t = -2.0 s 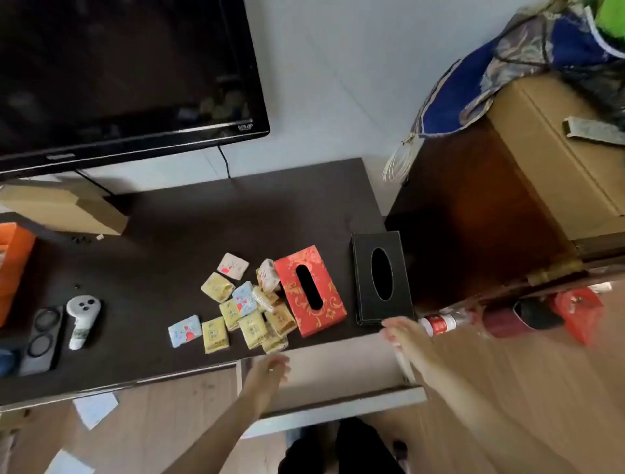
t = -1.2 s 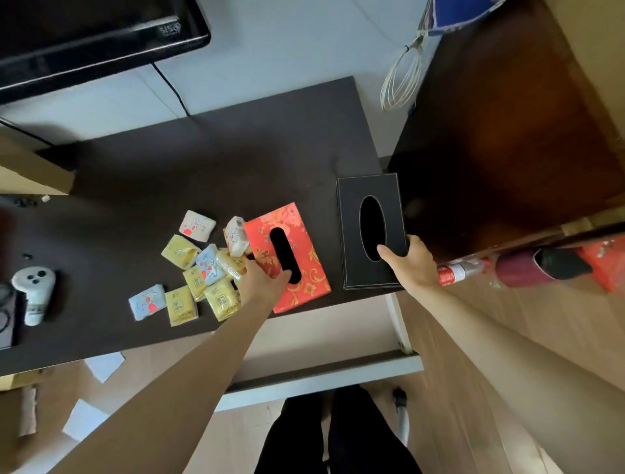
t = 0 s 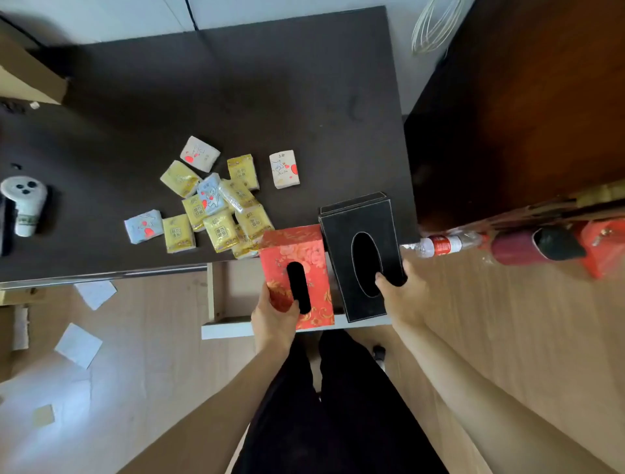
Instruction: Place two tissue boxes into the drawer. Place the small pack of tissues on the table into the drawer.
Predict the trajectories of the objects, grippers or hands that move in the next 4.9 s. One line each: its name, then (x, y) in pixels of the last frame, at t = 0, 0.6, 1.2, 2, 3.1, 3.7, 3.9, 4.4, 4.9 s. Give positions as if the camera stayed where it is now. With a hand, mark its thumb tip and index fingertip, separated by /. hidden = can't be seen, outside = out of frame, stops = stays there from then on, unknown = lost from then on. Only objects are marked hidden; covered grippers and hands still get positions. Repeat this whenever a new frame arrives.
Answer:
red floral tissue box: (298, 280) (303, 332) (270, 333) (266, 335) (304, 346) (314, 349) (315, 353) (307, 358) (307, 358)
black leather tissue box: (363, 260) (365, 317) (324, 318) (326, 319) (363, 316) (372, 321) (373, 324) (368, 314) (368, 314)
left hand: (298, 301)/(282, 285) (302, 350)/(287, 332) (269, 348)/(253, 332) (269, 305)/(280, 286) (305, 308)/(312, 297) (314, 307)/(313, 303) (314, 311)/(315, 303) (260, 276)/(267, 270) (221, 250)/(221, 232)
right hand: (378, 273)/(383, 263) (371, 336)/(390, 323) (330, 331)/(349, 325) (324, 291)/(314, 262) (365, 280)/(349, 263) (374, 287)/(357, 267) (374, 292)/(356, 266) (303, 251)/(284, 256) (263, 234)/(264, 230)

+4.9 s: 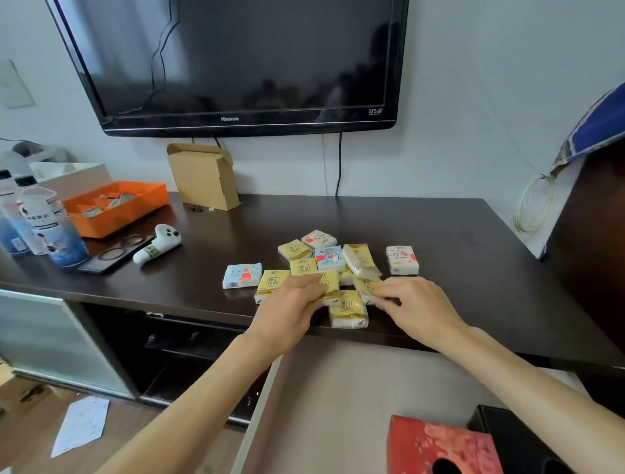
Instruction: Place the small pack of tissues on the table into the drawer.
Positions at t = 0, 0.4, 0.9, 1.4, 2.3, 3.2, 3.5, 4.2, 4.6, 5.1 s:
yellow tissue pack: (327, 286) (312, 370) (320, 425) (323, 434) (316, 440) (316, 440) (316, 440) (324, 433) stops
yellow tissue pack: (368, 288) (359, 361) (351, 440) (351, 437) (344, 452) (344, 452) (344, 452) (351, 439) (354, 435) (364, 435)
yellow tissue pack: (348, 309) (348, 309) (348, 309) (348, 309) (346, 316) outside outside outside outside outside
yellow tissue pack: (271, 283) (271, 283) (271, 283) (271, 283) (278, 292) (297, 432) outside outside outside outside
left hand: (321, 300)/(327, 285) (285, 398)/(309, 372) (312, 435)/(317, 423) (317, 448)/(322, 433) (281, 322)/(275, 301) (289, 461)/(273, 453) outside outside/(321, 435) outside/(324, 417) (313, 304)/(310, 266)
right hand: (376, 298)/(375, 299) (380, 388)/(370, 371) (360, 456)/(352, 448) (358, 454)/(353, 424) (346, 337)/(348, 327) outside outside outside/(363, 447) outside/(362, 431) (369, 309)/(372, 277)

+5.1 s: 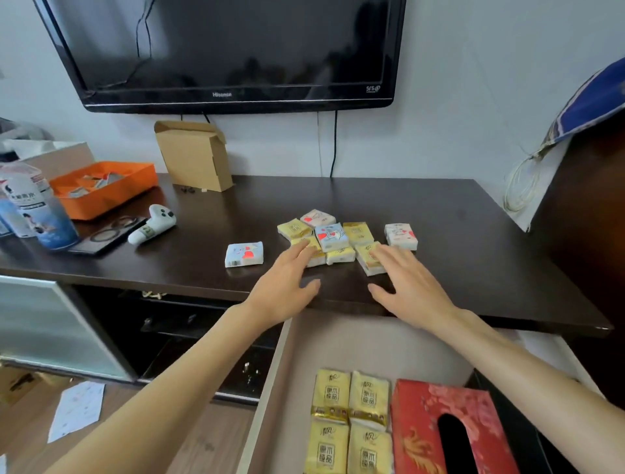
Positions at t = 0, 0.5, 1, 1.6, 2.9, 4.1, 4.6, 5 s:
yellow tissue pack: (311, 251) (308, 269) (311, 295) outside outside stops
yellow tissue pack: (371, 258) (375, 274) (378, 280) outside stops
blue cartoon tissue pack: (331, 237) (331, 237) (331, 237) (331, 237) (331, 237) (334, 236) (309, 245) (301, 249)
left hand: (319, 278)/(314, 242) (323, 282)/(307, 270) (321, 317)/(307, 283) outside (327, 396)/(328, 380) (340, 242)/(333, 222) (312, 263)/(314, 236) (339, 270)/(340, 251)
right hand: (372, 283)/(374, 252) (369, 290)/(372, 267) (369, 296)/(380, 263) outside (369, 398)/(365, 399) (392, 256)/(394, 237) (392, 258)/(394, 237) (370, 250)/(365, 248)

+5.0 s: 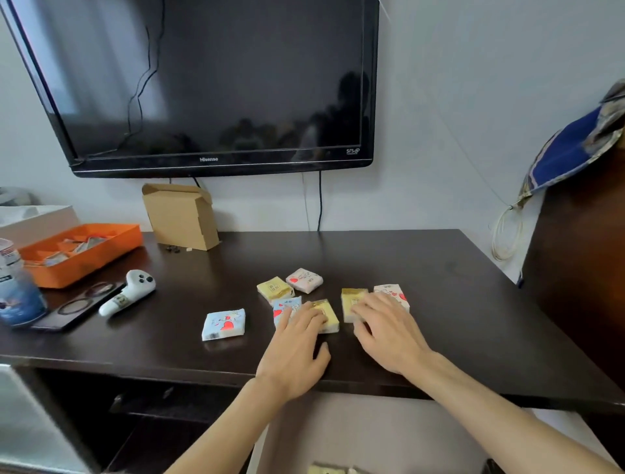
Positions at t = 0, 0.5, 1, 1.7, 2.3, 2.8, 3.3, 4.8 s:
yellow tissue pack: (325, 316) (321, 327) (333, 348) (343, 349) (339, 350) (322, 441) outside outside
yellow tissue pack: (353, 303) (359, 325) (363, 326) (387, 336) (382, 339) (383, 409) outside outside
blue cartoon tissue pack: (224, 324) (224, 324) (224, 324) (224, 324) (224, 324) (224, 324) (224, 324) (247, 337)
blue cartoon tissue pack: (286, 309) (286, 309) (286, 309) (286, 309) (286, 309) (286, 309) (286, 309) (297, 326)
left hand: (326, 341)/(326, 317) (331, 342)/(325, 328) (329, 331)/(329, 321) (350, 344)/(322, 350) (350, 362)/(341, 328) outside/(326, 406) outside/(332, 450) (245, 351)/(234, 345)
right hand: (358, 317)/(353, 313) (380, 337)/(361, 332) (357, 328)/(364, 320) (380, 356)/(381, 338) (374, 360)/(372, 320) (367, 439)/(386, 404) outside/(349, 453) (294, 348)/(292, 323)

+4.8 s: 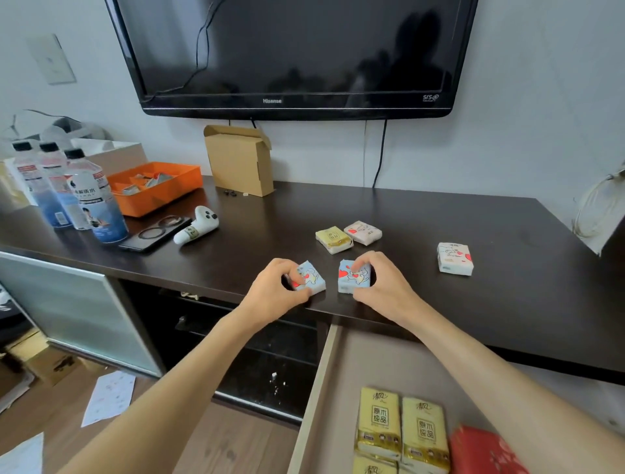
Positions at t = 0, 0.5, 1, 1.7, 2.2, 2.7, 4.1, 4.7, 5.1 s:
blue cartoon tissue pack: (308, 278) (316, 291) outside outside stops
blue cartoon tissue pack: (353, 276) (365, 260) outside stops
pale pink cartoon tissue pack: (362, 233) (362, 233) (362, 233) (362, 233) (362, 233) (388, 250) (388, 300) outside outside
pale pink cartoon tissue pack: (455, 258) (455, 258) (455, 258) (455, 258) (455, 258) (450, 265) (442, 296) outside outside
left hand: (308, 289)/(299, 282) (320, 312)/(320, 277) outside/(392, 456) outside/(400, 433) (359, 260)/(359, 240) (390, 260)/(381, 257) (392, 315)/(385, 304) outside outside
right hand: (355, 293)/(354, 269) (358, 285)/(373, 263) outside (434, 412)/(437, 423) (452, 279)/(462, 253) (445, 281)/(455, 266) (439, 318)/(440, 278) outside outside

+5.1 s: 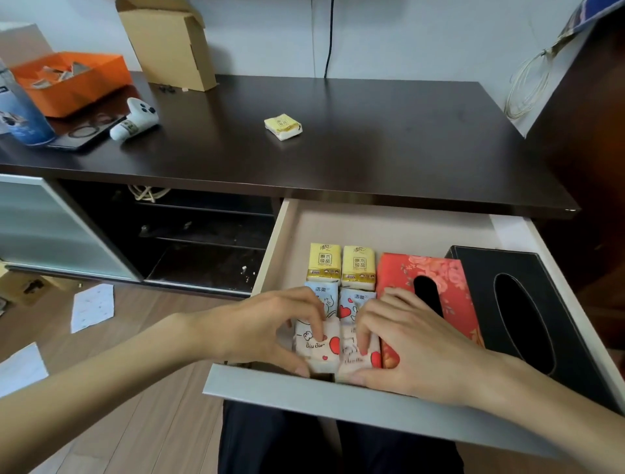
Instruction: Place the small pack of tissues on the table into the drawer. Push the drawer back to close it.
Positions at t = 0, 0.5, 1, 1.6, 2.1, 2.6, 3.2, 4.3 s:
drawer with silver front edge: (410, 313) (410, 313) (410, 313) (410, 313) (410, 313) (410, 313) (420, 308) (404, 225)
yellow tissue pack: (283, 126) (283, 126) (286, 120) (342, 167) (345, 175) (358, 263) (364, 285) hidden
left hand: (310, 370)/(325, 338) (316, 347)/(327, 338) (301, 137)/(303, 122) (341, 177)/(346, 170) (311, 218)/(322, 220) (297, 330)/(309, 327) (317, 419)/(309, 373) (319, 249)/(325, 222)
right hand: (347, 375)/(364, 351) (357, 343)/(367, 351) (379, 165)/(373, 155) (382, 167)/(374, 157) (346, 192)/(346, 168) (364, 284)/(359, 249) (445, 447)/(464, 351) (441, 267)/(459, 238)

